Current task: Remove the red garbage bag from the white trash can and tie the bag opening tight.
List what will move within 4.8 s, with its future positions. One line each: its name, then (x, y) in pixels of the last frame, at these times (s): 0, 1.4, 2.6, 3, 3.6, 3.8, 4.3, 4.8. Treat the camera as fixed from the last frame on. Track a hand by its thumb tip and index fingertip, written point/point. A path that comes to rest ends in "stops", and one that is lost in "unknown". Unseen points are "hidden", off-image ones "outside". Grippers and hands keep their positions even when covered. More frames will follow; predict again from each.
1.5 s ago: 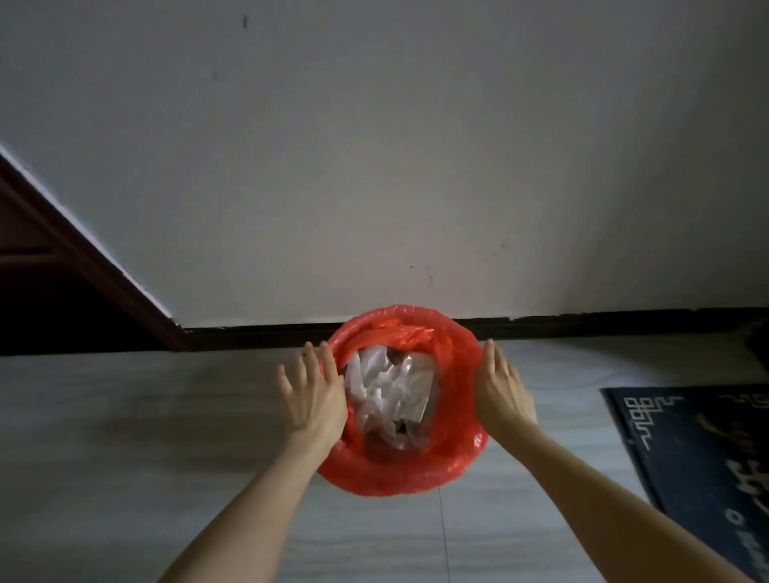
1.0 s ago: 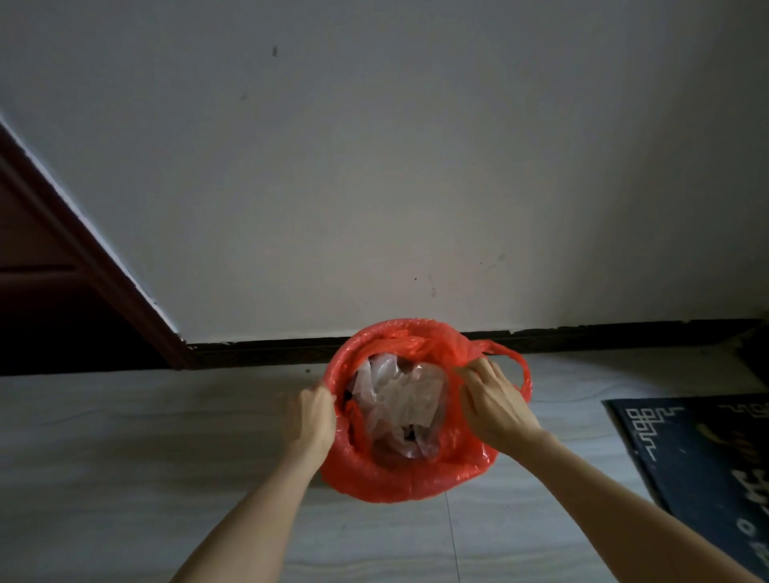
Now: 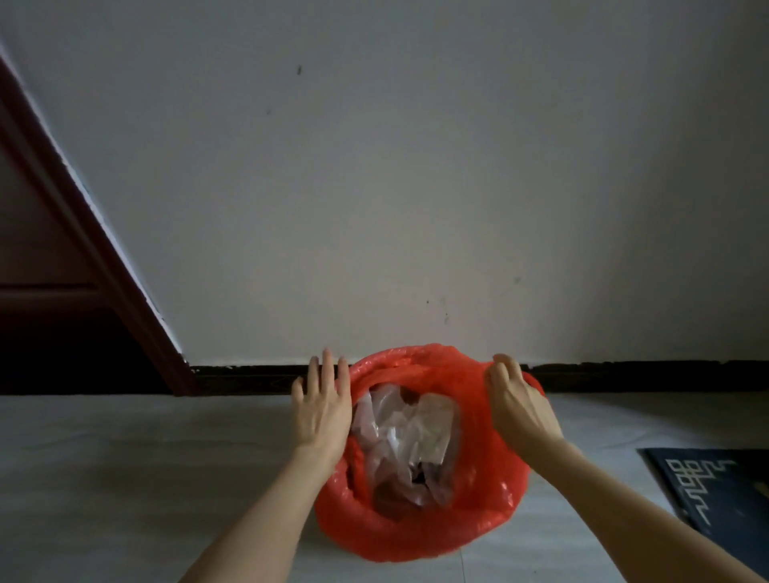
red plastic garbage bag: (421, 452) (429, 469) (416, 484) (417, 484) (421, 475) (418, 452) (384, 454) (393, 454)
left hand: (329, 399)/(333, 360) (363, 395)/(368, 399) (337, 463)/(351, 420) (342, 480)/(338, 452) (330, 456)/(348, 436) (356, 395)/(368, 395) (309, 430)/(318, 431) (304, 392)/(303, 402)
right hand: (495, 382)/(488, 375) (472, 384)/(465, 363) (491, 474)/(457, 422) (502, 482)/(466, 422) (491, 379)/(467, 359) (509, 370)/(481, 346) (461, 455)/(429, 421) (426, 336)/(428, 347)

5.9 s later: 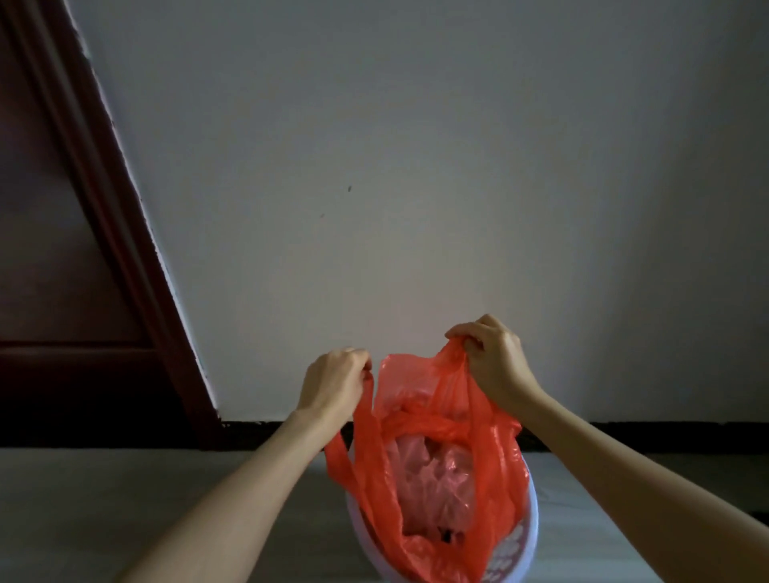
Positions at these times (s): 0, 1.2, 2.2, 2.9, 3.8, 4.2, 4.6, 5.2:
red plastic garbage bag: (433, 469) (395, 472) (397, 471) (385, 468) (433, 481) (431, 485) (450, 494) (486, 483)
white perforated trash can: (442, 517) (442, 517) (442, 517) (442, 517) (442, 517) (436, 501) (456, 511) (477, 509)
left hand: (360, 363)/(366, 357) (349, 463)/(350, 454) (343, 473)/(350, 447) (369, 520)/(323, 456) (395, 518)/(358, 449) (394, 525)/(360, 450) (402, 496)/(374, 449) (405, 473)/(397, 449)
right hand: (476, 341)/(447, 336) (367, 574)/(356, 510) (409, 506)/(399, 501) (442, 458)/(418, 438) (443, 481)/(465, 468) (447, 465)/(430, 427) (471, 470)/(459, 465) (503, 433)/(494, 423)

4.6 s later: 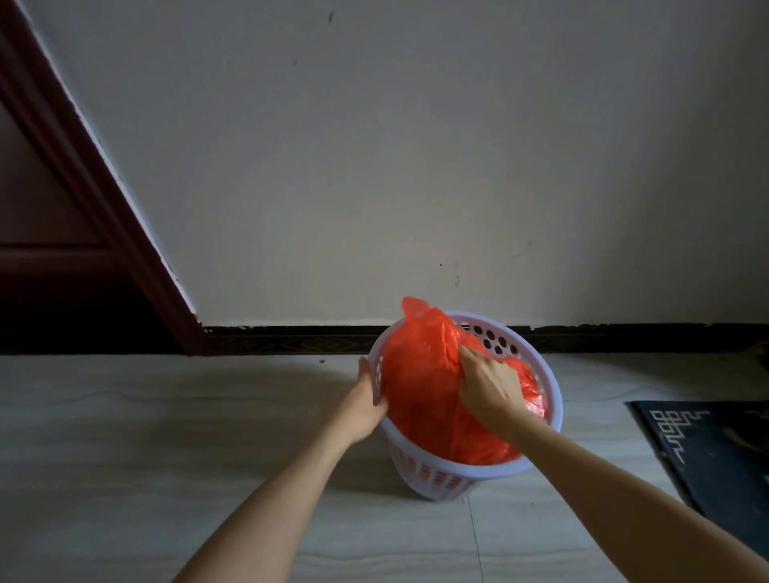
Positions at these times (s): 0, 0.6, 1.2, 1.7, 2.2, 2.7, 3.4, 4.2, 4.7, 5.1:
red plastic garbage bag: (447, 391) (487, 380) (427, 257) (204, 383) (207, 479) (235, 455) (241, 414) (249, 449) (258, 437) (259, 447)
white perforated trash can: (460, 406) (476, 404) (453, 392) stops
left hand: (397, 393)/(366, 349) (401, 372)/(392, 349) (313, 241)/(304, 213) (141, 337)/(119, 273) (212, 420)/(193, 352) (177, 343)/(179, 356) (182, 291)/(165, 255) (232, 366)/(186, 320) (207, 328)/(220, 336) (225, 371)/(224, 357)
right hand: (470, 368)/(457, 364) (510, 330)/(500, 320) (461, 165)/(448, 158) (221, 287)/(214, 279) (225, 410)/(224, 387) (269, 323)/(239, 306) (264, 259)/(251, 249) (242, 367)/(281, 316) (301, 304)/(287, 317) (257, 349)/(281, 313)

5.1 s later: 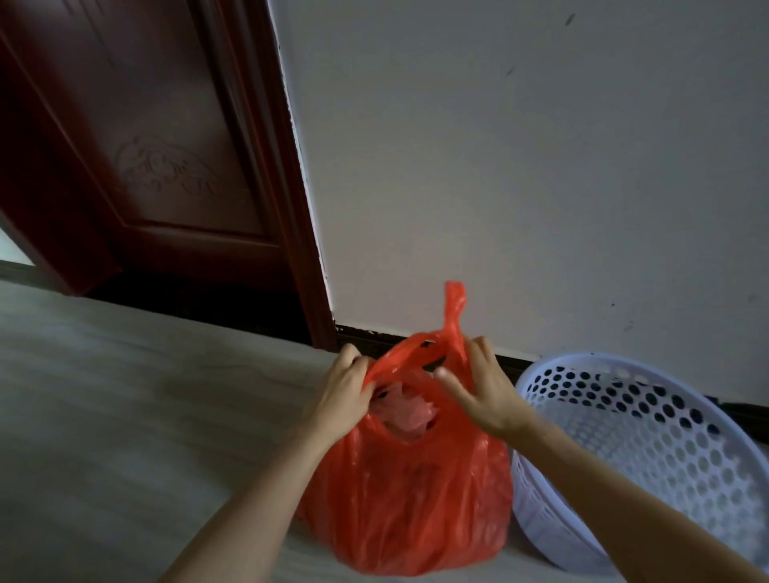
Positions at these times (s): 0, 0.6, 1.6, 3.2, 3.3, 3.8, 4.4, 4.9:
red plastic garbage bag: (408, 471) (409, 500) (397, 507) (392, 503) (396, 507) (407, 517) (401, 514) (402, 525)
left hand: (376, 380)/(375, 364) (410, 468)/(369, 409) (357, 471)/(373, 458) (380, 452)/(369, 461) (378, 469)/(360, 461) (394, 446)/(392, 438) (394, 442)/(380, 432) (385, 454)/(380, 447)
right hand: (429, 369)/(443, 332) (455, 446)/(429, 393) (438, 419)/(434, 433) (418, 439)/(409, 438) (418, 448)/(411, 446) (415, 443)/(408, 436) (420, 436)/(409, 428) (425, 438)/(415, 436)

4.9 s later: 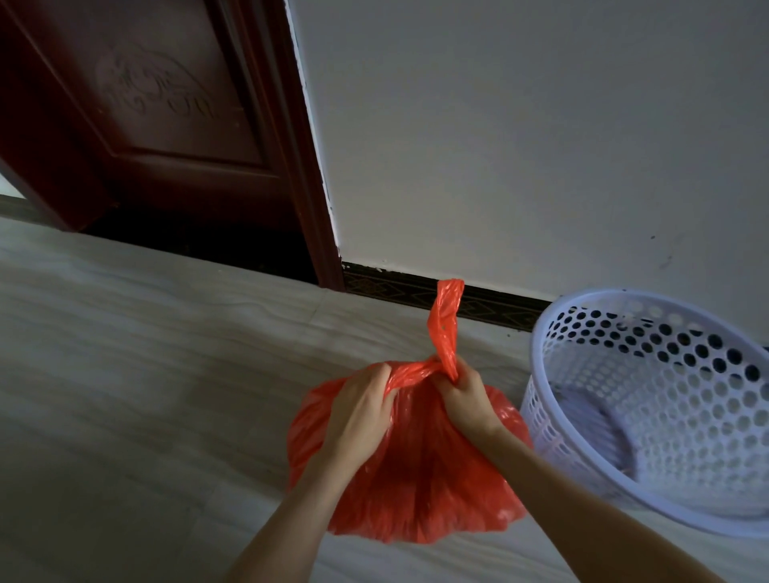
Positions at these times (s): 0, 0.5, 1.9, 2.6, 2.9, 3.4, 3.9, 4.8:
red plastic garbage bag: (411, 457) (413, 468) (430, 462) (439, 466) (441, 480) (445, 483) (458, 482) (440, 464)
left hand: (395, 388)/(389, 382) (411, 388)/(401, 398) (386, 363)/(399, 363) (392, 373)/(427, 371) (426, 394)/(425, 371) (424, 406)/(440, 387) (452, 412)/(446, 375) (363, 356)/(384, 379)
right hand: (436, 375)/(426, 372) (443, 384)/(426, 372) (438, 369)/(430, 371) (459, 339)/(451, 337) (445, 365)/(435, 352) (455, 395)/(427, 384) (475, 381)/(459, 394) (464, 380)/(445, 356)

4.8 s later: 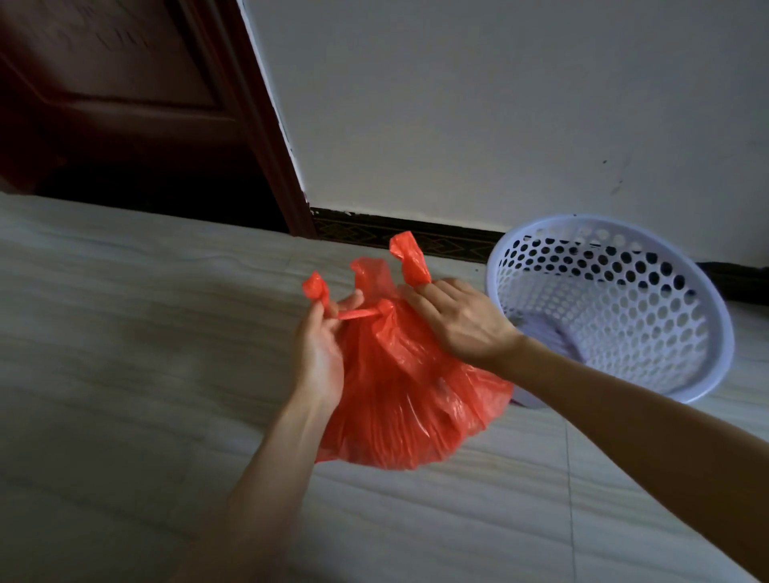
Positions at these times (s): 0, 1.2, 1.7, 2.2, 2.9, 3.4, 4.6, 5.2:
red plastic garbage bag: (402, 379) (396, 394) (403, 405) (400, 405) (397, 399) (396, 409) (397, 409) (402, 402)
left hand: (328, 291)/(348, 309) (369, 348)/(363, 318) (377, 342)/(370, 359) (391, 370)/(373, 350) (339, 332)/(337, 344) (341, 334)/(356, 352) (365, 331)/(379, 340) (348, 321)/(369, 332)
right hand: (422, 306)/(405, 286) (410, 349)/(391, 343) (407, 354)/(394, 351) (404, 342)/(404, 353) (415, 325)/(410, 325) (425, 339)/(388, 339) (390, 355)/(398, 351) (408, 331)/(413, 325)

